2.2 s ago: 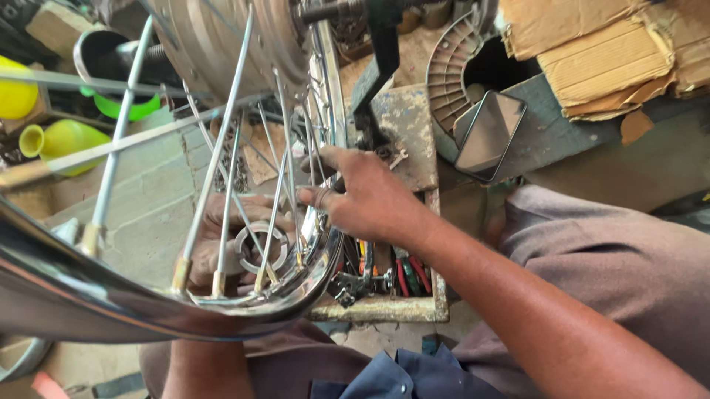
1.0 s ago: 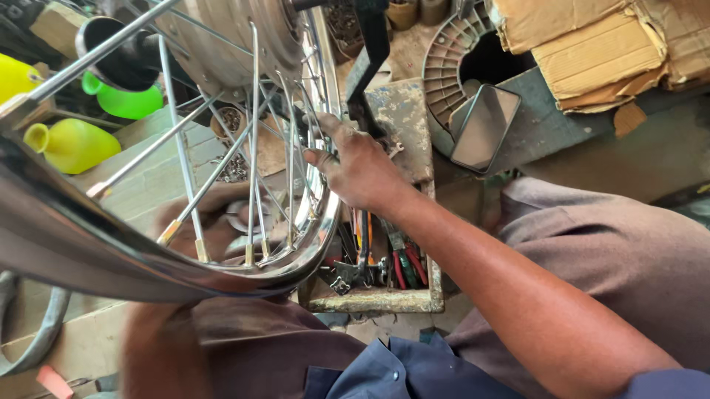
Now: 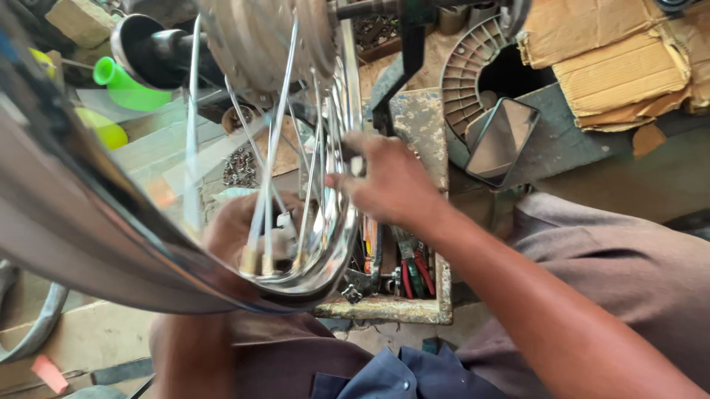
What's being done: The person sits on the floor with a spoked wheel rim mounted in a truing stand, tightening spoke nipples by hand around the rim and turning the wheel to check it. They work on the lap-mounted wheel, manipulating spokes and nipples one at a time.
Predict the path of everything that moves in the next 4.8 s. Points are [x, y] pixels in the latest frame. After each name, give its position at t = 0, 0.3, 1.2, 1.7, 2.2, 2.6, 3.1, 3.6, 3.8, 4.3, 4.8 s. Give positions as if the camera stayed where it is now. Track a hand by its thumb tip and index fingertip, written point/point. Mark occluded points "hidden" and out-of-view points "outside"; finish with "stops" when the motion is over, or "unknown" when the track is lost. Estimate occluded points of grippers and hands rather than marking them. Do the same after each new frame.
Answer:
chrome spoked wheel: [222, 127] [227, 125] [219, 121] [218, 122] [224, 119] [228, 121] [224, 125] [222, 115] [222, 112] [213, 109] [220, 112]
ring-shaped metal spoke wrench: [285, 225] [312, 206] [296, 222] [293, 211] [292, 221] [283, 230] [292, 228] [299, 202] [294, 201] [293, 192] [308, 190]
left hand: [285, 235]/[296, 203] [319, 205]/[314, 189] [289, 233]/[313, 206] [294, 209]/[310, 186] [302, 228]/[304, 197] [273, 236]/[291, 204] [282, 219]/[295, 181] [279, 184]/[282, 148] [276, 178]/[277, 151] [260, 166]/[282, 176] [303, 188]/[299, 185]
right hand: [323, 178]/[341, 137] [339, 127]/[343, 136] [318, 161]/[339, 127] [320, 158]/[342, 122] [318, 158]/[340, 122] [317, 168]/[332, 140] [329, 168]/[348, 134] [328, 207]/[333, 197] [320, 207]/[312, 182] [318, 200]/[318, 190] [324, 190]/[323, 175]

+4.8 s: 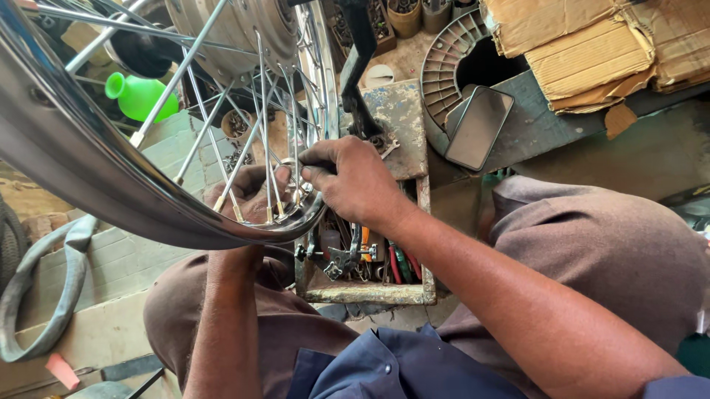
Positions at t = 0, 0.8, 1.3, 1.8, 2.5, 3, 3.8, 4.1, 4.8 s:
chrome spoked wheel: [205, 102] [214, 110] [215, 113] [217, 118] [218, 111] [219, 113] [292, 94] [324, 84] [323, 95]
ring-shaped metal spoke wrench: [290, 174] [290, 175] [289, 169] [292, 172] [298, 175] [310, 149] [379, 128] hidden hidden
left hand: [284, 171]/[283, 171] [291, 180]/[284, 160] [275, 173]/[266, 161] [286, 164]/[289, 156] [297, 161]/[289, 169] [295, 159]/[296, 137] [308, 231]/[310, 210] [317, 220]/[314, 204] [321, 211]/[318, 199]
right hand: [304, 172]/[304, 160] [302, 170]/[324, 163] [307, 162]/[325, 160] [308, 181]/[317, 176] [308, 174]/[316, 172] [314, 161]/[316, 133] [384, 130]/[383, 121] [383, 131]/[384, 122] [377, 138]/[377, 110]

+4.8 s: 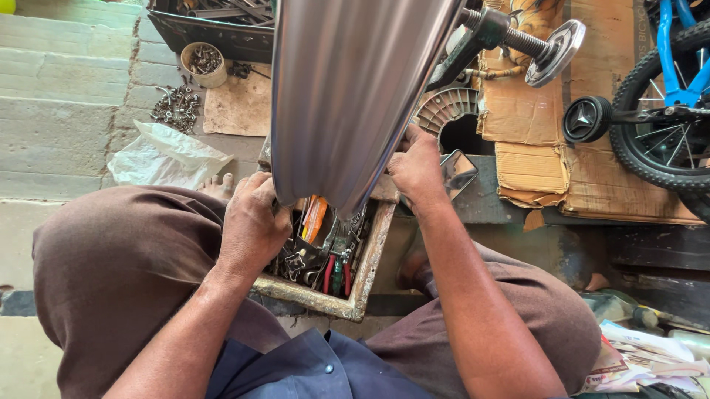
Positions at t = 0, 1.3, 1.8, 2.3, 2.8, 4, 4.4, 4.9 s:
chrome spoked wheel: [349, 89] [336, 90] [322, 92] [313, 92] [300, 95] [329, 152] [364, 142] [387, 140]
left hand: [292, 195]/[294, 182] [303, 190]/[304, 178] [306, 189]/[305, 177] [304, 188]/[303, 180] [305, 228]/[307, 215] outside outside/[438, 392] outside/[429, 390]
right hand: [372, 151]/[380, 127] [372, 149]/[379, 138] [368, 148]/[378, 139] [369, 147]/[377, 139] [368, 147]/[376, 138] [378, 140]/[388, 126] [386, 121]/[393, 102] [386, 121]/[397, 98]

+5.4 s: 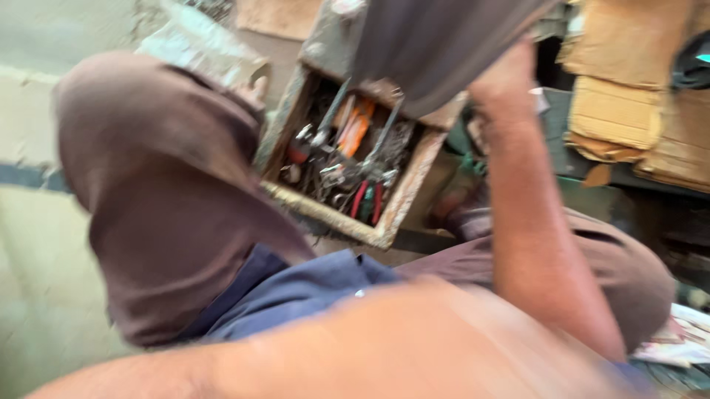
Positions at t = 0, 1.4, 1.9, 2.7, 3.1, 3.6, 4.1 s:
chrome spoked wheel: [438, 42] outside outside outside outside outside outside
left hand: [437, 329]/[471, 322] [348, 117]/[345, 56] [365, 111]/[364, 63] [361, 104]/[371, 65] [359, 109]/[356, 58] [358, 112]/[355, 66] [358, 109]/[355, 67]
right hand: [451, 33]/[458, 15] [431, 58]/[441, 48] [432, 60]/[441, 49] [432, 61]/[442, 47] [432, 62]/[442, 50] stops

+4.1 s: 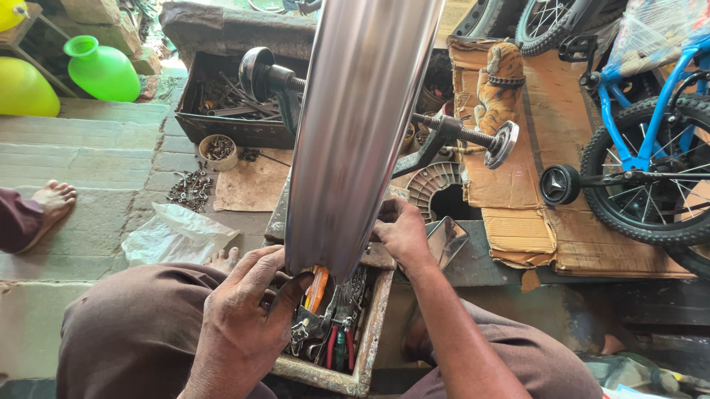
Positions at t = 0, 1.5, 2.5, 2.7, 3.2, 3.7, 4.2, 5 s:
chrome spoked wheel: [355, 127] [359, 156] [356, 160] [360, 158] [365, 154] [361, 157] [356, 169] [350, 163]
left hand: [307, 278]/[300, 250] [310, 282]/[310, 253] [334, 297]/[287, 228] [313, 271]/[299, 239] [315, 276]/[307, 241] [311, 266]/[306, 247] [318, 281]/[266, 204] [305, 270]/[307, 247]

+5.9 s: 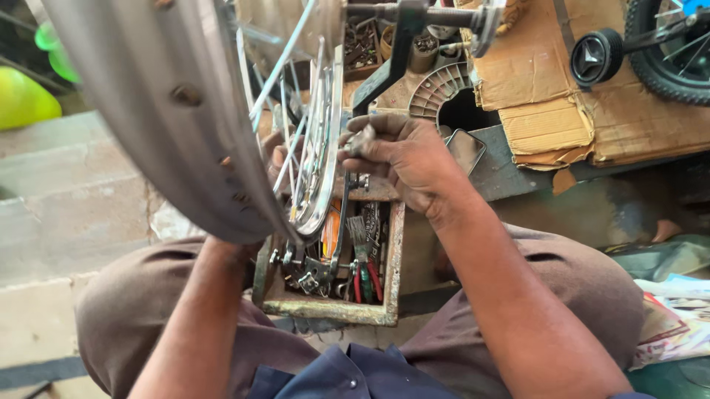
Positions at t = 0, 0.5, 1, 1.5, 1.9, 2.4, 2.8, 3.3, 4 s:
chrome spoked wheel: [227, 100] [214, 89] [205, 91] [207, 91] [204, 91] [205, 90] [204, 89] [205, 92] [200, 94]
ring-shaped metal spoke wrench: [359, 141] [329, 160] [332, 173] [303, 173] [304, 171] [319, 156] [339, 143] [334, 145] [316, 164]
left hand: [286, 171]/[285, 143] [278, 164]/[284, 137] [277, 169]/[287, 141] [268, 163]/[284, 143] stops
right hand: [360, 142]/[351, 128] [342, 157]/[328, 143] [330, 165]/[322, 159] [306, 174]/[305, 155] [307, 169]/[307, 152] [326, 165]/[316, 138] [334, 139]/[323, 126] [343, 147]/[323, 126] [318, 166]/[310, 143]

